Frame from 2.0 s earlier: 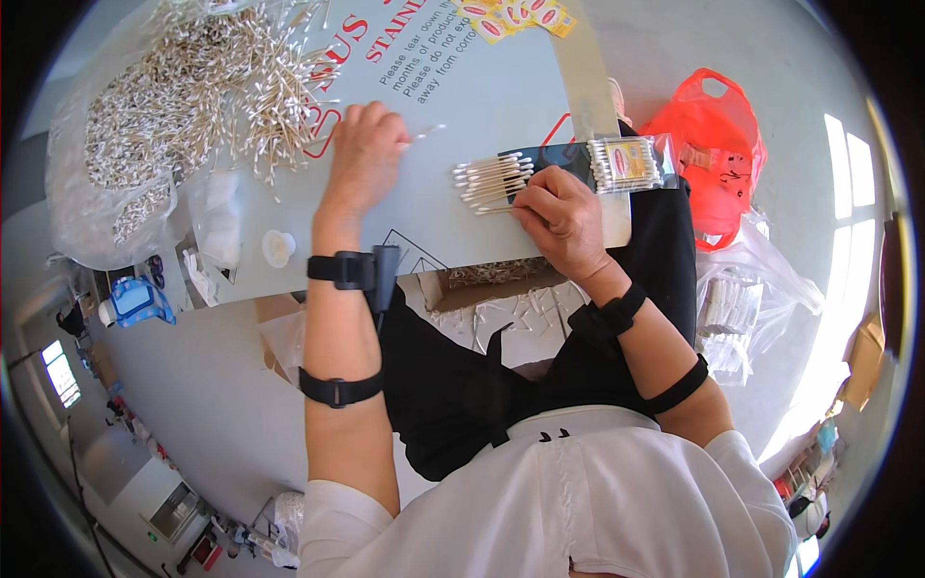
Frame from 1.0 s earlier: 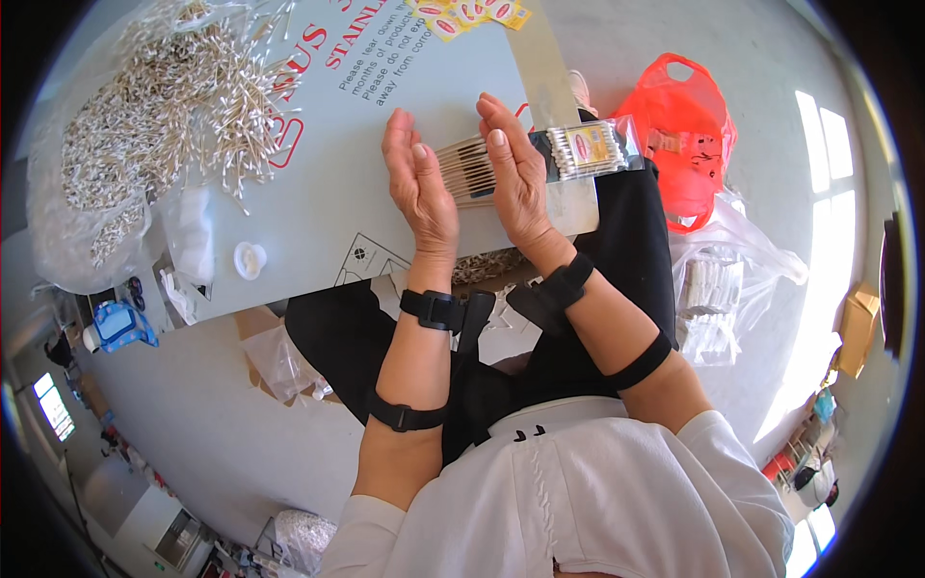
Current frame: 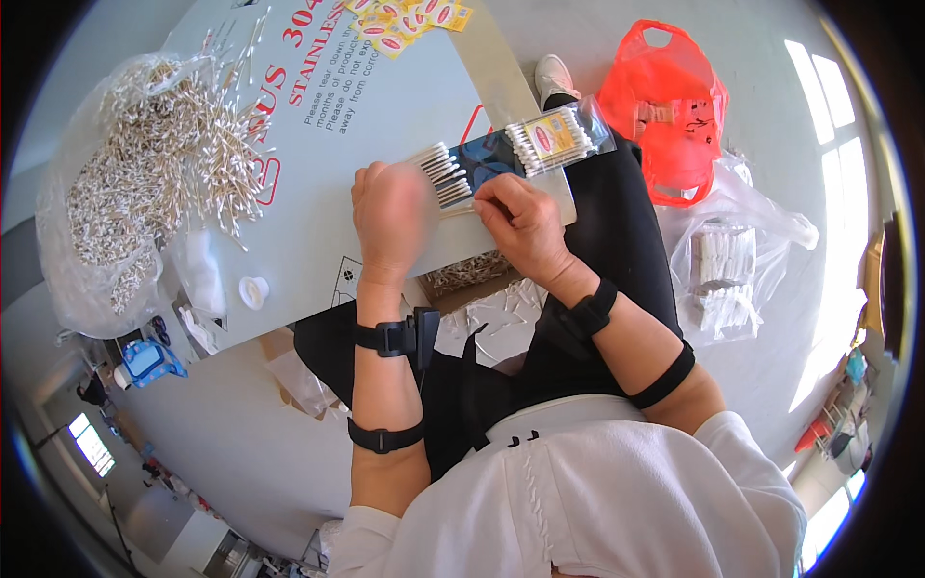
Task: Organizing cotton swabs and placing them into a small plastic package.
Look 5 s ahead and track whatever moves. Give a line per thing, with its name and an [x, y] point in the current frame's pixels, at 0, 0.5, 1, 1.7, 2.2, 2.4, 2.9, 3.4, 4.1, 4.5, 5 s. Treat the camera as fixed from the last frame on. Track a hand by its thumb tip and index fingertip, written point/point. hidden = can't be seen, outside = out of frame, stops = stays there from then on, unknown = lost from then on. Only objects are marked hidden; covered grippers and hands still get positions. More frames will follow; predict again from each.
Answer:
first row of cotton swabs: [441, 178] [441, 178] [441, 178] [427, 184] [430, 189] [430, 189] [430, 189] [430, 189] [435, 186] [455, 176] [458, 167]
left hand: [423, 188]/[417, 189] [434, 219]/[423, 227] [445, 253]/[435, 259] [384, 177]/[390, 157] [381, 183]/[386, 164] [331, 205]/[325, 190] [251, 220]/[248, 209] [384, 145]/[387, 144] [387, 150]/[395, 125] [478, 193]/[432, 136] [452, 148]/[403, 116]
right hand: [480, 204]/[485, 202] [473, 208]/[452, 205] [486, 225]/[472, 224] [491, 224]/[493, 228] [476, 230]/[476, 233] [486, 208]/[485, 202] [493, 176]/[493, 172] [491, 169]/[488, 164] [462, 136]/[453, 113] [499, 119]/[483, 103] [489, 103]/[474, 84]

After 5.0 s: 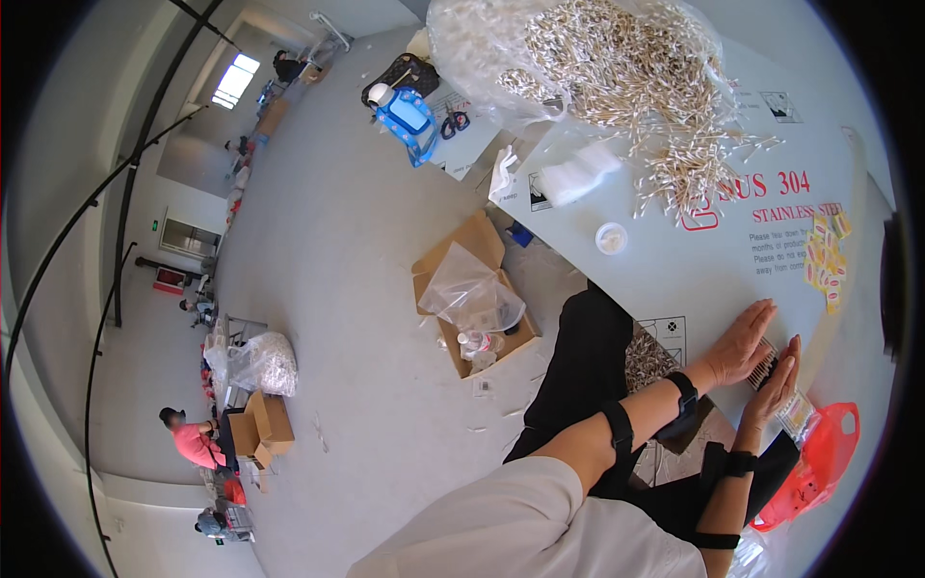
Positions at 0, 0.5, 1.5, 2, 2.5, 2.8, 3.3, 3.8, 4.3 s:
left hand: [764, 354]/[775, 311] [774, 359]/[782, 324] [732, 398]/[762, 345] stops
right hand: [795, 361]/[797, 340] [790, 370]/[798, 355] [754, 394]/[757, 389] [754, 392]/[758, 386] [758, 387]/[763, 381] [758, 385]/[764, 378] [761, 379]/[765, 375] [769, 370]/[772, 364] [777, 346]/[780, 342]

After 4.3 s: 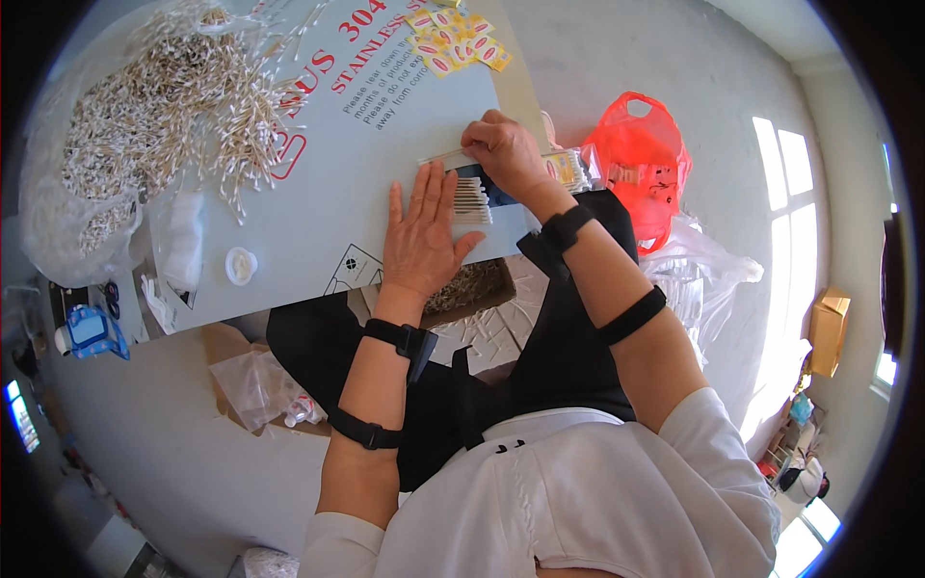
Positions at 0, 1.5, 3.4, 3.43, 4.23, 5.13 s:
first row of cotton swabs: [468, 199] [493, 183] [507, 181] [507, 179] hidden hidden
left hand: [477, 231]/[449, 172] [493, 207]/[474, 154] [517, 182]/[488, 138] [511, 176]/[480, 136] unknown
right hand: [470, 149]/[468, 143] [554, 167]/[556, 134] [571, 155]/[568, 129] [578, 152]/[570, 129] [572, 154]/[551, 142] [480, 168]/[477, 139]

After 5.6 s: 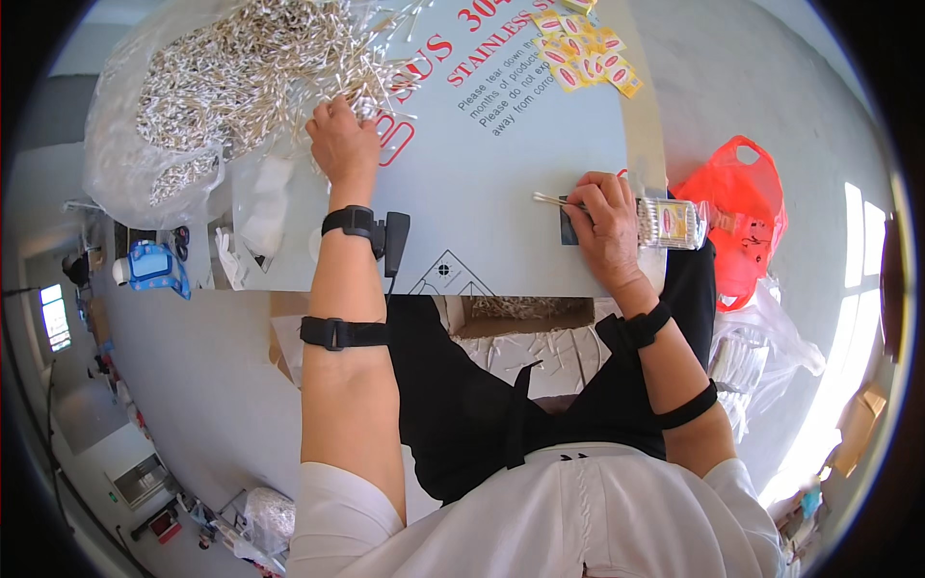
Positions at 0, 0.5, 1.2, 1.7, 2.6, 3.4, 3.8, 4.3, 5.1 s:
pair of cotton swabs: [556, 201] [558, 208] [555, 231] [554, 233] hidden hidden hidden hidden hidden
handful of loose cotton swabs: [351, 94] [370, 74] [438, 97] stops
left hand: [372, 120]/[340, 100] [361, 103]/[354, 91] [470, 177]/[450, 156] [512, 199]/[518, 191] [471, 155]/[473, 136] [501, 148]/[508, 140] [464, 232]/[469, 206] [446, 221]/[433, 209] [479, 176]/[477, 171]
right hand: [575, 208]/[580, 202] [571, 213]/[576, 207] [567, 232]/[574, 228] stops

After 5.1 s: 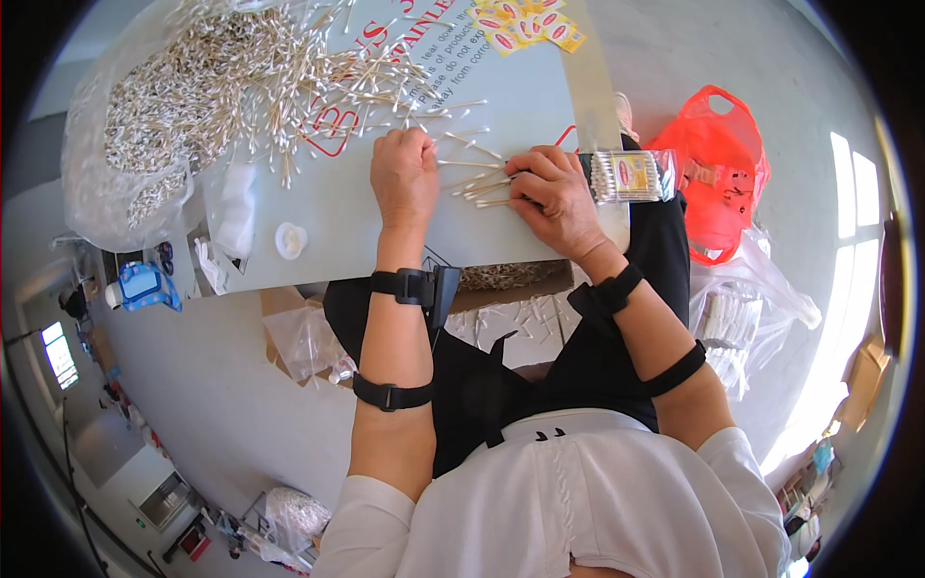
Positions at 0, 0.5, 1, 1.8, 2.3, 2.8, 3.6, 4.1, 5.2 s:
second row of cotton swabs: [484, 184] [496, 177] [496, 176] [488, 170] [483, 177] [517, 175] [499, 166] [503, 171] [515, 170]
left hand: [430, 152]/[426, 148] [467, 152]/[468, 141] [469, 141]/[473, 131] [427, 146]/[404, 120] [440, 131]/[440, 126] [533, 199]/[500, 140] [464, 116]/[466, 112] [458, 144]/[441, 112] [527, 189]/[497, 126]
right hand: [519, 202]/[524, 197] [520, 204]/[525, 199] [521, 204]/[525, 200] [515, 152]/[517, 118] [507, 164]/[496, 149] [557, 167]/[552, 142] [557, 142]/[548, 123] [541, 140]/[529, 116] [561, 143]/[546, 125]

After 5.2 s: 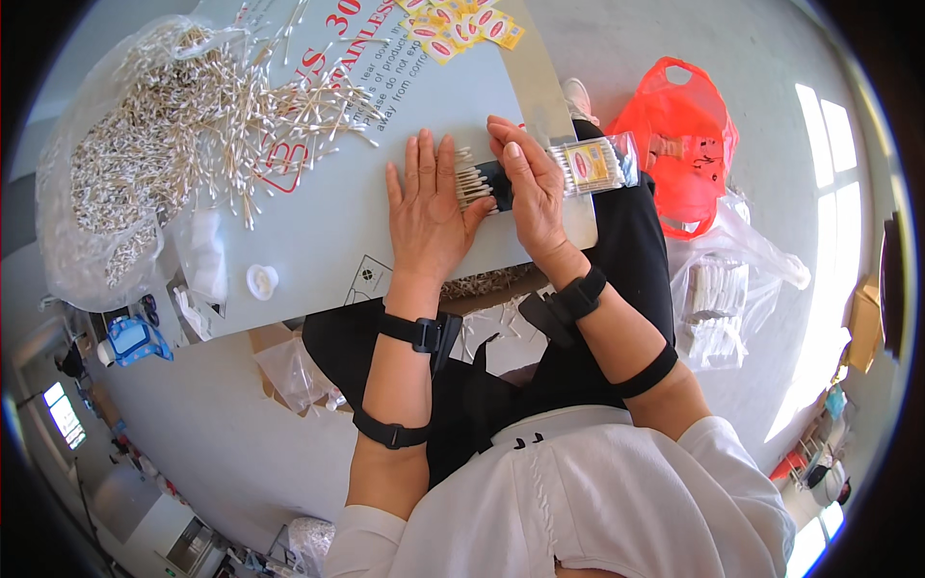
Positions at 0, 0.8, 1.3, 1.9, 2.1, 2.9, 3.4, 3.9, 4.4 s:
left hand: [484, 195]/[443, 137] [438, 169]/[433, 164] [424, 159]/[406, 129] [399, 169]/[378, 136] [424, 166]/[390, 130] [409, 164]/[376, 128] [390, 163]/[380, 127] [449, 202]/[426, 167] [467, 211]/[419, 177]
right hand: [509, 145]/[491, 128] [507, 151]/[493, 134] [512, 149]/[490, 129] [509, 133]/[489, 109] [499, 131]/[478, 109] [499, 132]/[481, 108] [497, 132]/[482, 109] [477, 148]/[480, 147] [459, 146]/[465, 146]

